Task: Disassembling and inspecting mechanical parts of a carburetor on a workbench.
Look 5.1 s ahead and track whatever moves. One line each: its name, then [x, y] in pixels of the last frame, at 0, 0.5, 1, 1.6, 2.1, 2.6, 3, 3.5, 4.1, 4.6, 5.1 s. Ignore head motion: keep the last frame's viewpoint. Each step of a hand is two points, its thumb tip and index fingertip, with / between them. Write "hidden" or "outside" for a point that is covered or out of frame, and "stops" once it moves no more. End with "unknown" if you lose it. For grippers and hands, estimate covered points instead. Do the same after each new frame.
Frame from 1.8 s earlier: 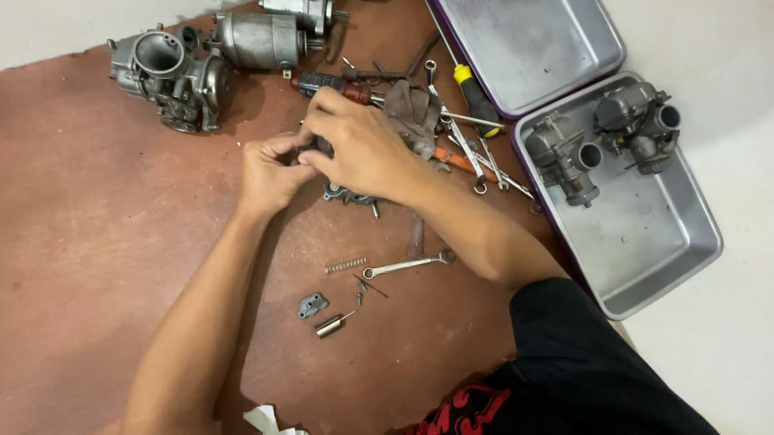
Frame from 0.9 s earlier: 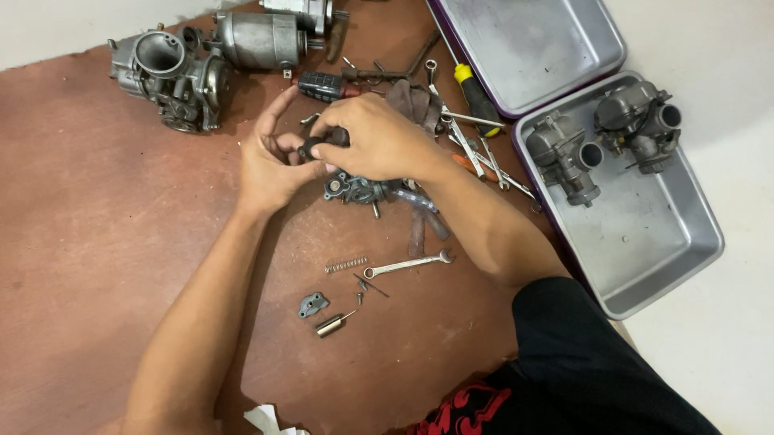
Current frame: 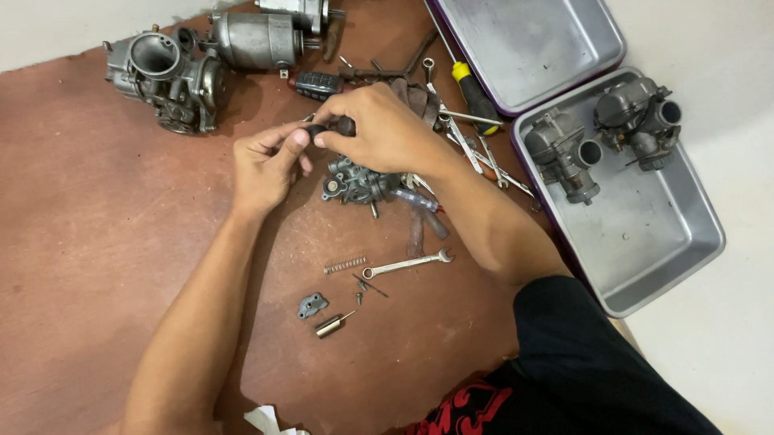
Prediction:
black flanged cap: [314, 130] [312, 127] [313, 130] [302, 129] [293, 131] [316, 275] [300, 267] [307, 264] stops
small round diaphragm with metal centre: [331, 185] [331, 185] [331, 185] [331, 185] [331, 185] [331, 185] [331, 185] [331, 183] [330, 181] [326, 177] [364, 216]
metal coil spring: [346, 263] [346, 263] [346, 263] [346, 263] [346, 263] [351, 275] [355, 283] [346, 282] stops
left hand: [303, 133]/[307, 122] [301, 128]/[309, 119] [299, 128]/[306, 126] [275, 118]/[271, 81] [218, 113]/[276, 103] [214, 107]/[275, 104] [219, 104]/[278, 105] stops
right hand: [324, 145]/[318, 128] [324, 133]/[318, 117] [331, 140]/[315, 123] [325, 134]/[311, 124] [308, 134]/[312, 139] [325, 273]/[330, 265] [324, 260]/[311, 258] [336, 191]/[328, 194] [342, 178]/[339, 177] [332, 159]/[320, 164] [371, 205]/[374, 209]

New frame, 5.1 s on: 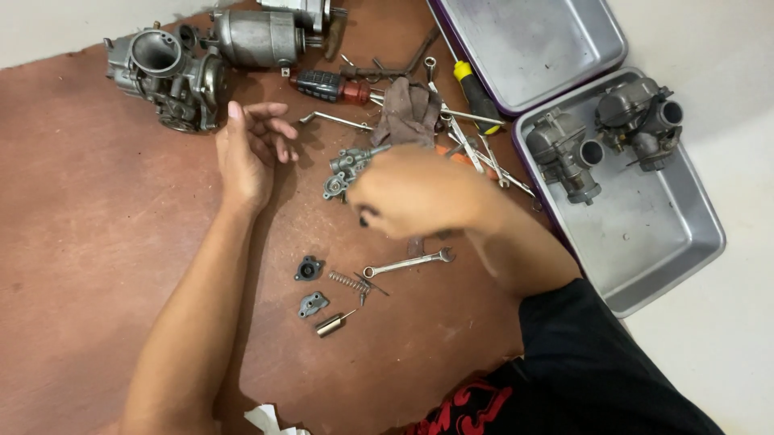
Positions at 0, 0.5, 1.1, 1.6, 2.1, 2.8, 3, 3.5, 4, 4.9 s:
small grey carburetor body: [351, 170] [351, 170] [351, 170] [351, 170] [351, 170] [351, 170] [351, 170] [351, 170] [351, 170] [305, 176]
small round diaphragm with metal centre: [364, 220] [347, 264] stops
right hand: [371, 209]/[374, 213] [370, 194]/[363, 188] [360, 205]/[355, 213] [323, 248]/[308, 239] [330, 242]/[306, 232] [360, 203]/[331, 192] [362, 202]/[337, 193] [360, 205]/[334, 190] [359, 199]/[324, 157] [319, 188]/[312, 153]

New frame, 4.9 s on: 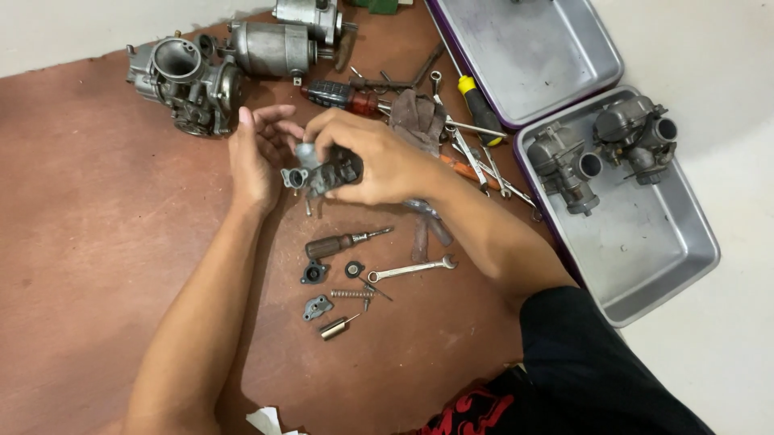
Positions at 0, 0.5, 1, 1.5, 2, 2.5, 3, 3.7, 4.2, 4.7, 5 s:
small grey carburetor body: [324, 172] [315, 157] [318, 146] [317, 147] [322, 145] [324, 145] [322, 145] [323, 145] [323, 146] [322, 146] [316, 154]
brown cloth rag: [416, 120] [416, 120] [416, 120] [416, 120] [416, 120] [416, 120] [416, 120] [406, 129] [404, 129] [380, 105] [319, 146]
left hand: [237, 111]/[287, 105] [237, 112]/[301, 105] [322, 168]/[305, 107] [335, 174]/[314, 114] [334, 167]/[315, 114] [333, 167]/[317, 116] [331, 167]/[315, 116] [336, 168]/[312, 112] [336, 169]/[313, 113] [330, 169]/[316, 116] [332, 170]/[316, 118]
right hand: [329, 192]/[324, 158] [320, 180]/[334, 141] [325, 171]/[336, 132] [323, 162]/[312, 143] [337, 150]/[320, 62] [337, 164]/[316, 78] [346, 159]/[313, 83] [411, 136]/[408, 128] [408, 146]/[411, 146] [375, 115]/[380, 108] [321, 137]/[312, 133]

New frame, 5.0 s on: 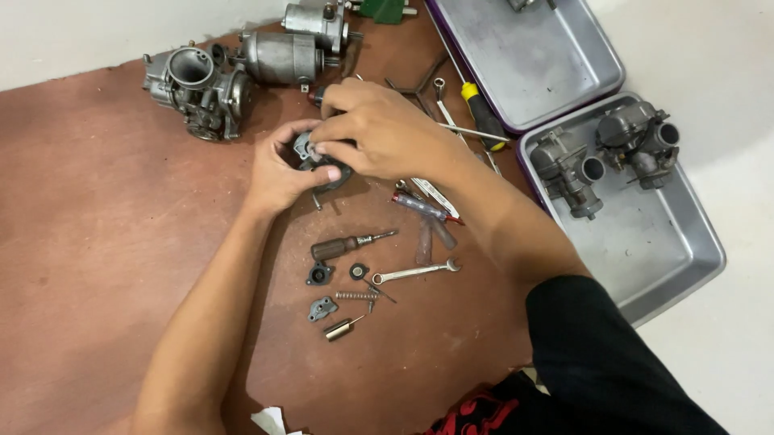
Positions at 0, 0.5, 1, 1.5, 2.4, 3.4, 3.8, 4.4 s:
brown cloth rag: [317, 150] [329, 139] [341, 129] [353, 119] hidden hidden [410, 152] [409, 162]
right hand: [326, 144]/[318, 140] [321, 127]/[319, 129] [293, 147]/[303, 140] [342, 107]/[335, 96] [345, 157]/[338, 152] [322, 211]/[338, 200] [361, 156]/[370, 152] [353, 171]/[342, 142]

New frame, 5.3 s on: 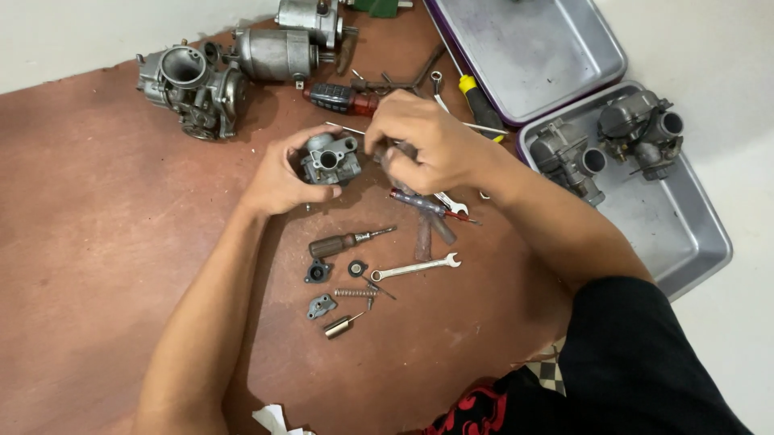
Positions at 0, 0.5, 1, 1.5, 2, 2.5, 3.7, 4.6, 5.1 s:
small grey carburetor body: [330, 161] [316, 153] [325, 155] [333, 157] [338, 148] [341, 150] [336, 145] stops
brown cloth rag: [394, 162] [400, 173] [407, 184] hidden hidden hidden [414, 176] stops
left hand: [343, 198]/[339, 132] [344, 203]/[338, 131] [342, 191]/[342, 136] [339, 194]/[339, 143] [335, 175]/[330, 108] [341, 184]/[329, 108] [330, 188]/[323, 110] [335, 191]/[321, 104] [332, 189]/[325, 122]
right hand: [385, 153]/[370, 151] [338, 196]/[341, 205] [303, 208]/[331, 216] [356, 162]/[338, 131] [350, 175]/[345, 131] [352, 182]/[336, 122] [341, 162]/[350, 114] [340, 124]/[348, 110] [320, 113]/[349, 117]

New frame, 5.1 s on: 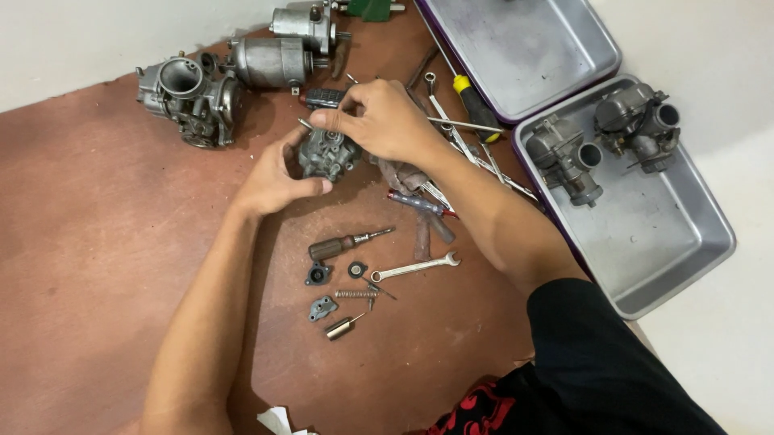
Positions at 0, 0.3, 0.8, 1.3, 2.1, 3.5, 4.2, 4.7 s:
small grey carburetor body: [329, 151] [328, 151] [328, 151] [326, 151] [324, 154] [322, 171] [318, 181] [313, 164]
left hand: [328, 193]/[319, 127] [318, 185]/[320, 132] [318, 185]/[324, 140] [314, 168]/[327, 155] [300, 136]/[327, 174] [267, 122]/[322, 134] [297, 135]/[321, 130] [285, 149]/[306, 123]
right hand: [310, 118]/[340, 121] [317, 114]/[356, 129] [323, 112]/[366, 138] [327, 99]/[370, 141] [325, 86]/[367, 144] [351, 155]/[356, 178] [342, 182]/[373, 199] [334, 163]/[364, 193]

